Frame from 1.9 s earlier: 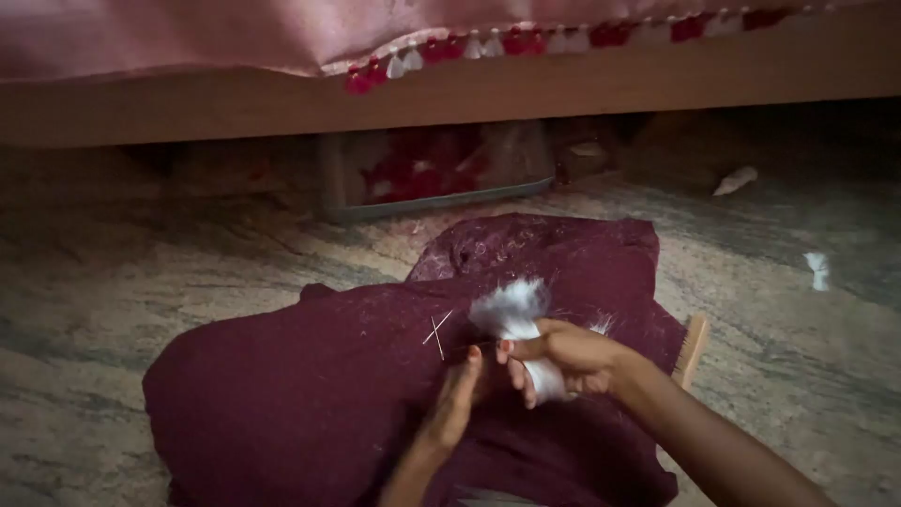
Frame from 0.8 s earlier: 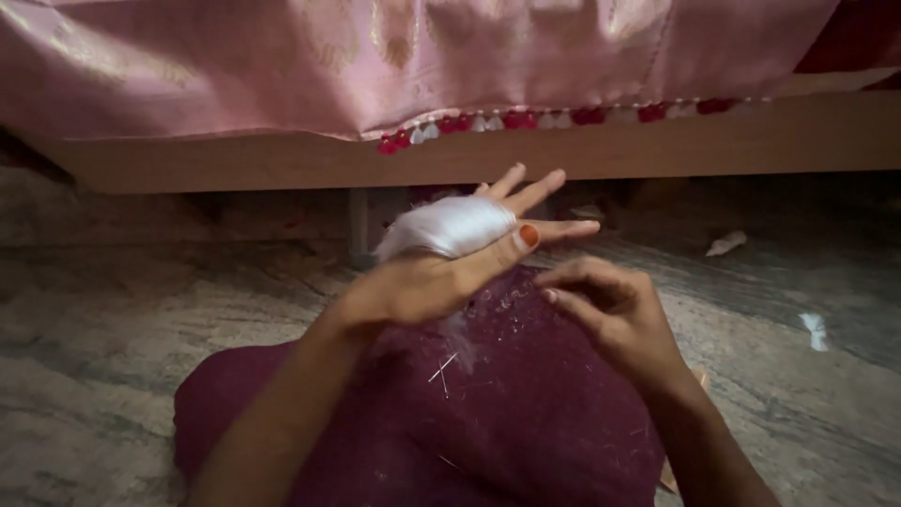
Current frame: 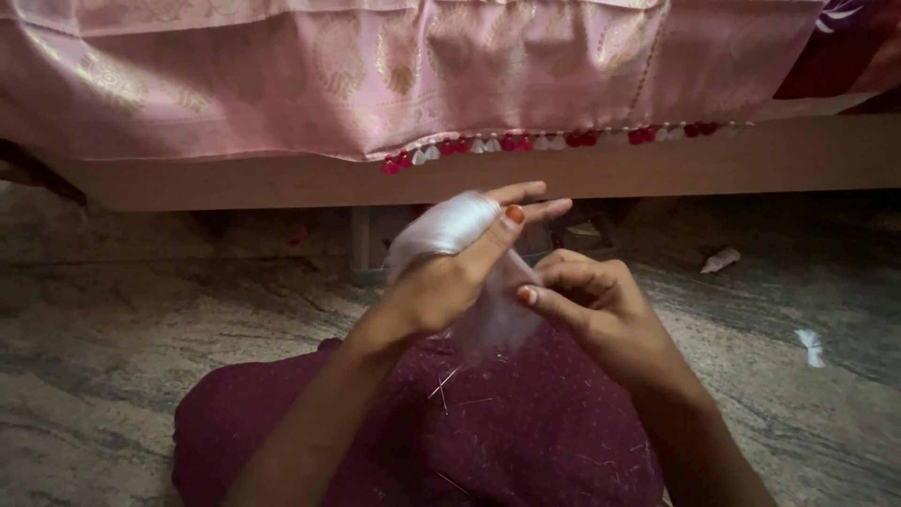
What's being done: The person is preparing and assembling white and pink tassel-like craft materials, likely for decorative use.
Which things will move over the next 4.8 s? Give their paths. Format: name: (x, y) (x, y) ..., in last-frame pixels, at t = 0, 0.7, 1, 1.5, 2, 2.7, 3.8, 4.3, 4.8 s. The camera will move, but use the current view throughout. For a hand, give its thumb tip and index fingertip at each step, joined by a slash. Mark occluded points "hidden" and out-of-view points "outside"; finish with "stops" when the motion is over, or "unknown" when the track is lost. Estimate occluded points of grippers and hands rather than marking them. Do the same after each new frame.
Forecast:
large white thread bundle: (450, 239) (441, 243) (437, 244) (418, 246) (415, 246) (419, 268) (508, 397) (486, 385) (459, 369)
thin white thread bunch: hidden hidden hidden hidden (499, 323) (507, 294) (702, 335) (831, 397) outside
left hand: (513, 215)/(548, 189) (501, 217)/(538, 195) (496, 215)/(527, 188) (466, 199)/(495, 177) (472, 213)/(515, 236) (494, 252)/(505, 239) (510, 361)/(546, 404) unknown
right hand: (526, 304)/(513, 301) (525, 298)/(516, 289) (523, 294)/(512, 285) (520, 303)/(507, 296) (522, 413)/(511, 411) (510, 325)/(493, 317) (798, 307)/(785, 306) outside outside

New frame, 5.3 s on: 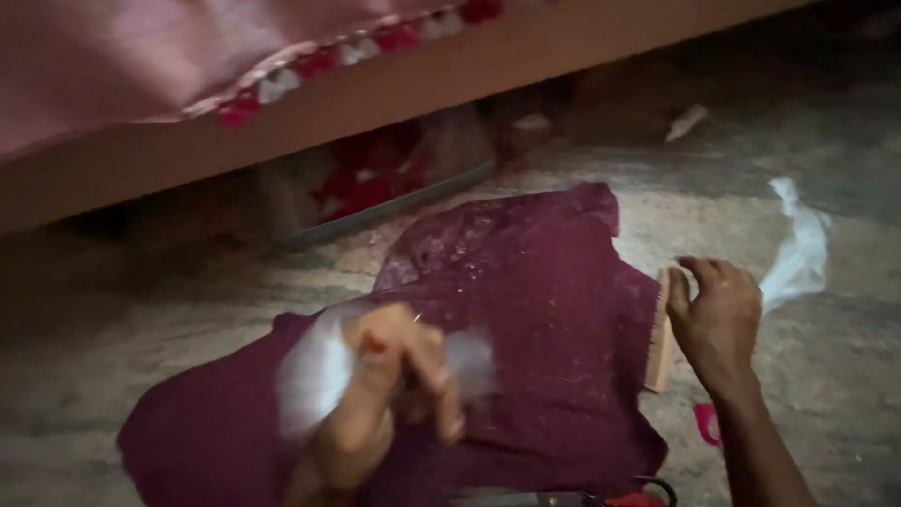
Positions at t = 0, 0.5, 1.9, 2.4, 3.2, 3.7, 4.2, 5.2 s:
large white thread bundle: (321, 373) (282, 325) (267, 314) (266, 328) (250, 323) (473, 378) (377, 378) (284, 347)
thin white thread bunch: hidden hidden (387, 357) (376, 356) (360, 354) (642, 286) (651, 299) (721, 389)
left hand: (381, 338)/(436, 377) (387, 270)/(454, 252) (302, 248)/(359, 255) (340, 266)/(366, 248) (254, 247)/(288, 248) (452, 355)/(502, 368) (325, 421)/(326, 406) (354, 281)/(426, 304)
right hand: (673, 277)/(681, 272) (407, 321)/(383, 278) (496, 389)/(485, 395) (378, 308)/(367, 288) (474, 362)/(459, 376) (774, 193)/(775, 194) unknown

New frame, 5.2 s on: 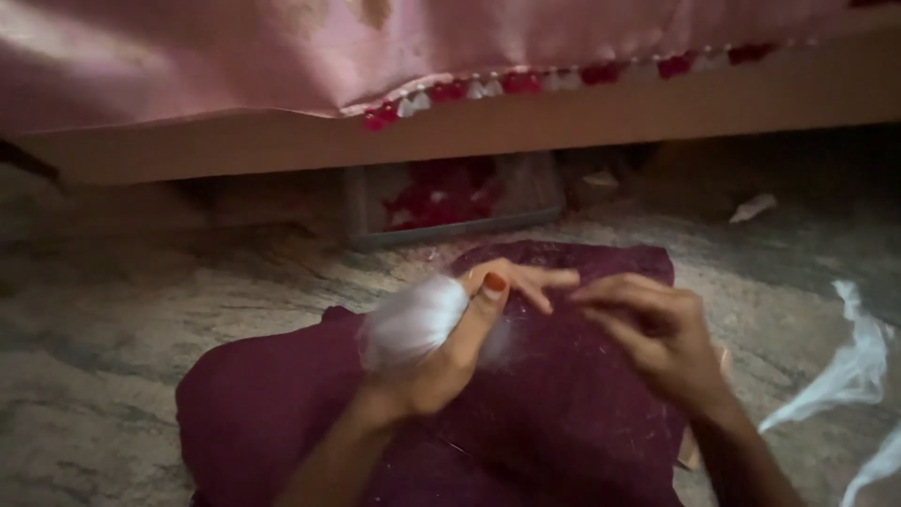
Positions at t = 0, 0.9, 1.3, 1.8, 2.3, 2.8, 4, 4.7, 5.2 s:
large white thread bundle: (415, 321) (354, 300) (341, 300) (337, 296) (327, 303) (329, 302) (302, 299) (300, 297) (308, 298)
left hand: (498, 278)/(544, 317) (422, 235)/(469, 222) (399, 230)/(438, 210) (395, 222)/(427, 203) (379, 232)/(415, 215) (380, 230)/(420, 220) (346, 227)/(396, 223) (347, 224)/(386, 213) (359, 233)/(405, 246)
right hand: (596, 317)/(581, 303) (453, 324)/(446, 281) (451, 318)/(442, 312) (438, 315)/(427, 308) (430, 315)/(417, 315) (420, 326)/(417, 310) (429, 314)/(419, 319) (422, 310)/(411, 312) (455, 349)/(445, 362)

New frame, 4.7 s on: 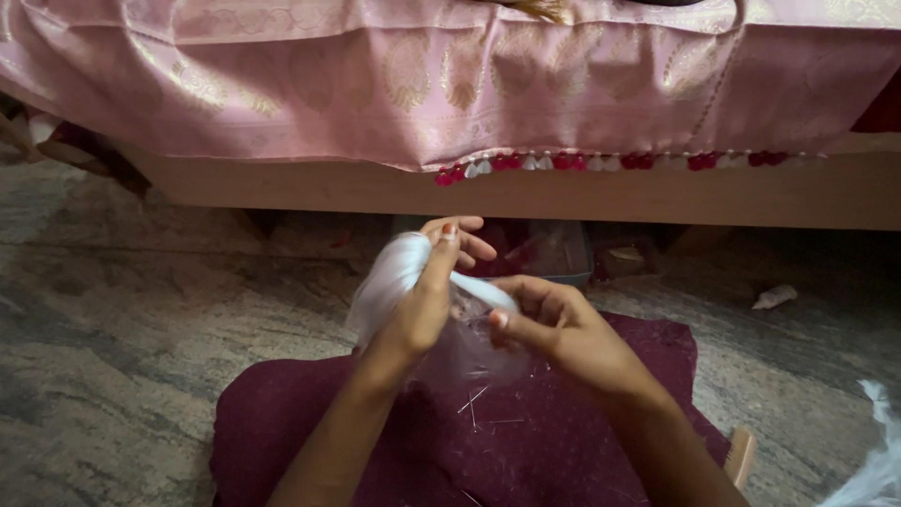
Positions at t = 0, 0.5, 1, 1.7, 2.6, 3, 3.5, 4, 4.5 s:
large white thread bundle: (394, 282) (401, 283) (422, 308) (399, 287) (436, 317) (427, 316) (410, 311) (446, 332) (461, 310)
thin white thread bunch: hidden hidden hidden (487, 328) (502, 343) (515, 360) (520, 362) (527, 343) (534, 322)
left hand: (450, 225)/(478, 223) (459, 234)/(491, 254) (509, 268)/(527, 290) (451, 230)/(471, 225) (481, 256)/(494, 263) (457, 255)/(478, 265) (430, 243)/(454, 250) (477, 268)/(493, 279) (505, 258)/(530, 286)
right hand: (497, 314)/(483, 315) (520, 356)/(508, 367) (581, 453)/(565, 433) (522, 376)/(506, 370) (518, 374)/(500, 368) (563, 411)/(546, 416) (585, 426)/(568, 435) (557, 424)/(550, 411) (535, 347)/(527, 314)

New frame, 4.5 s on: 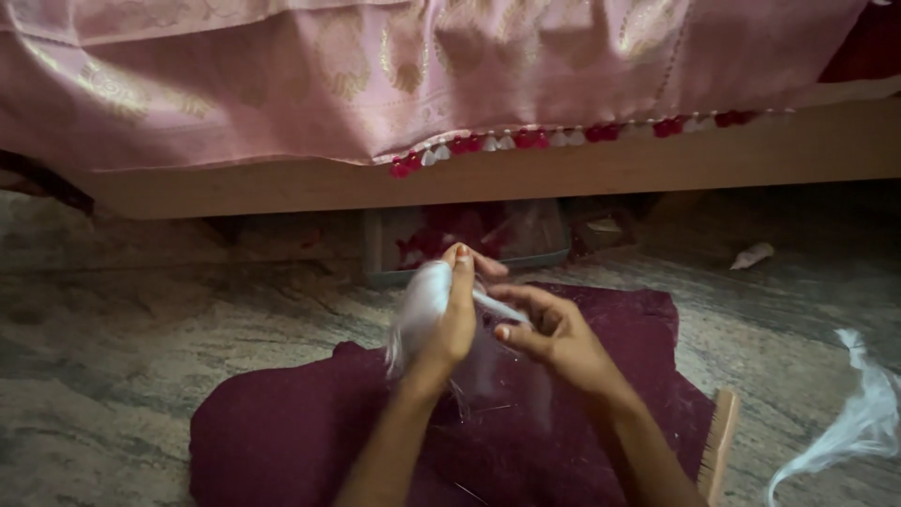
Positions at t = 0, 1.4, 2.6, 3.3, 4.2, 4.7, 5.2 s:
large white thread bundle: (422, 307) (403, 289) (396, 289) (375, 314) (562, 449) (511, 421) (433, 377)
thin white thread bunch: (500, 308) (481, 293) (473, 294) (472, 328) (730, 396) outside outside
left hand: (460, 249)/(489, 274) (446, 234)/(474, 271) (433, 234)/(467, 269) (395, 243)/(420, 248) (528, 400)/(576, 440) unknown
right hand: (502, 335)/(492, 301) (478, 324)/(474, 312) (488, 322)/(476, 315) (506, 362)/(498, 378) (859, 375)/(846, 377) outside outside

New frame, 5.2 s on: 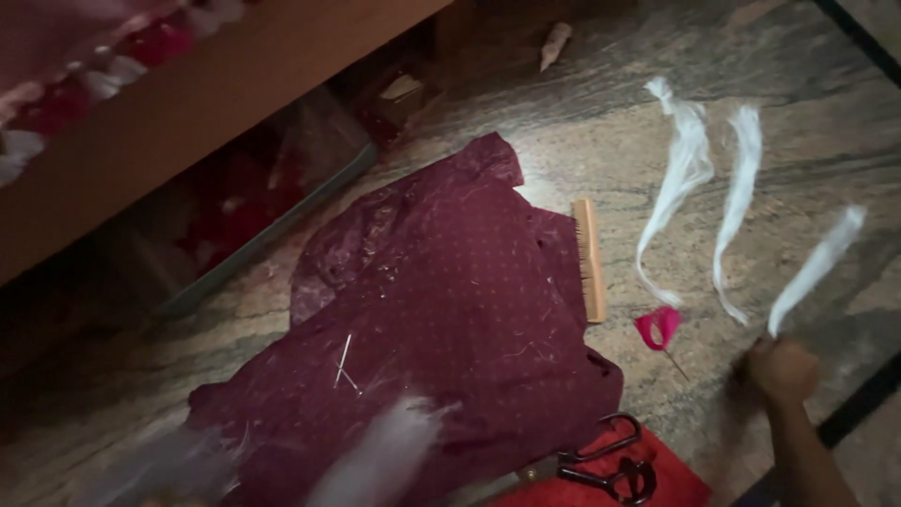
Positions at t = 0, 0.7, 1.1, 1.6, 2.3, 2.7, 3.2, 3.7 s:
large white thread bundle: (239, 472) outside outside outside outside outside outside outside
left hand: outside/(155, 473) (79, 409)/(239, 331) outside/(153, 382) outside/(54, 428) outside outside outside outside/(36, 471)
right hand: (759, 340)/(775, 354) (360, 296)/(343, 283) (212, 440)/(210, 425) (154, 487)/(166, 473) (99, 497)/(114, 485) outside (185, 501)/(179, 504) (186, 505)/(159, 501)

